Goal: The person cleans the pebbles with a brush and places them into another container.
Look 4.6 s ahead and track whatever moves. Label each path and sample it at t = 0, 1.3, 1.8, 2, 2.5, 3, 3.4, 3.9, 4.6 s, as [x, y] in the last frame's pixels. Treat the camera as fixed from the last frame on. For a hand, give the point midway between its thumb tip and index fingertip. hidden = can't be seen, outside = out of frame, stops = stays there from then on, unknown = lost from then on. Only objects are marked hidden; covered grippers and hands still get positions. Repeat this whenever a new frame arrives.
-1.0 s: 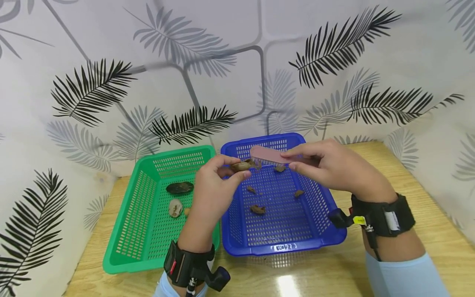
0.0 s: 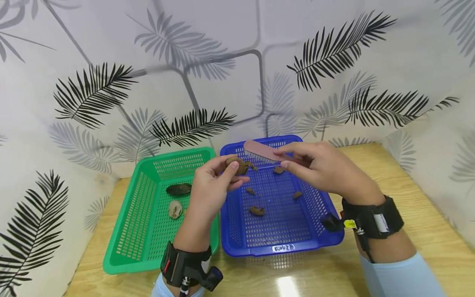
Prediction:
pink scrub brush: [273, 154] [272, 151] [281, 146] [271, 149] [282, 147] [275, 155] [272, 152] [283, 151] [283, 151]
olive-brown oval pebble: [237, 166] [242, 147] [246, 146] [248, 150] [245, 146] stops
left hand: [239, 158] [243, 140] [244, 137] [245, 138] [242, 137] stops

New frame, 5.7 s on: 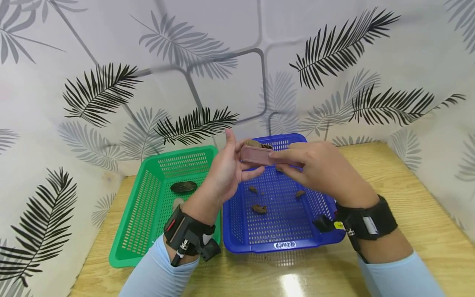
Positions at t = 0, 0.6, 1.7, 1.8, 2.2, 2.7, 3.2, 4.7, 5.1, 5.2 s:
pink scrub brush: [268, 158] [268, 160] [285, 153] [289, 153] [274, 155] [293, 159] [280, 158] [281, 160] [276, 157] [285, 157]
olive-brown oval pebble: [250, 145] [250, 146] [248, 154] [249, 158] [251, 160] [249, 158] [250, 160] [241, 156] stops
left hand: [244, 136] [244, 136] [249, 147] [252, 153] [258, 160] [252, 158] [255, 159] [248, 158] stops
right hand: [272, 163] [273, 164] [286, 158] [288, 157] [278, 158] [291, 163] [282, 162] [283, 164] [280, 162] [285, 161]

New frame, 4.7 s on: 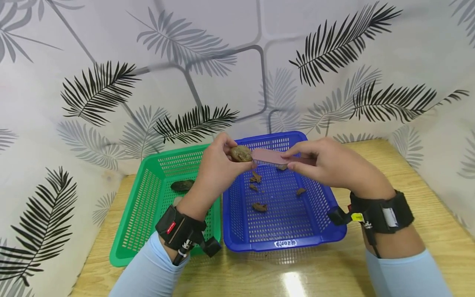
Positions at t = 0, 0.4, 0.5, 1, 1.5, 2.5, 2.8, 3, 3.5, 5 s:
pink scrub brush: [281, 158] [276, 155] [285, 155] [283, 152] [283, 150] [281, 148] [280, 152] [283, 148] [283, 147] [281, 155]
left hand: [248, 156] [248, 157] [247, 157] [249, 157] [252, 156] [252, 155] [251, 155] [250, 154] [250, 154] [241, 142]
right hand: [283, 162] [280, 160] [285, 159] [282, 157] [284, 155] [283, 155] [282, 158] [285, 154] [285, 153] [282, 159]

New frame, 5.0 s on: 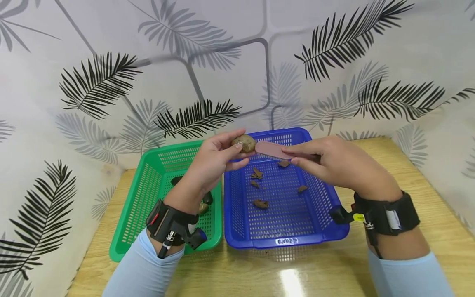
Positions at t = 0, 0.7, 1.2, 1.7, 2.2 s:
pink scrub brush: [285, 153] [281, 154] [285, 161] [276, 165] [276, 183]
olive-brown oval pebble: [244, 144] [241, 144] [216, 156] [180, 180] [168, 200]
left hand: [244, 139] [241, 139] [221, 149] [188, 175] [174, 194]
right hand: [285, 156] [281, 157] [284, 165] [280, 169] [280, 182]

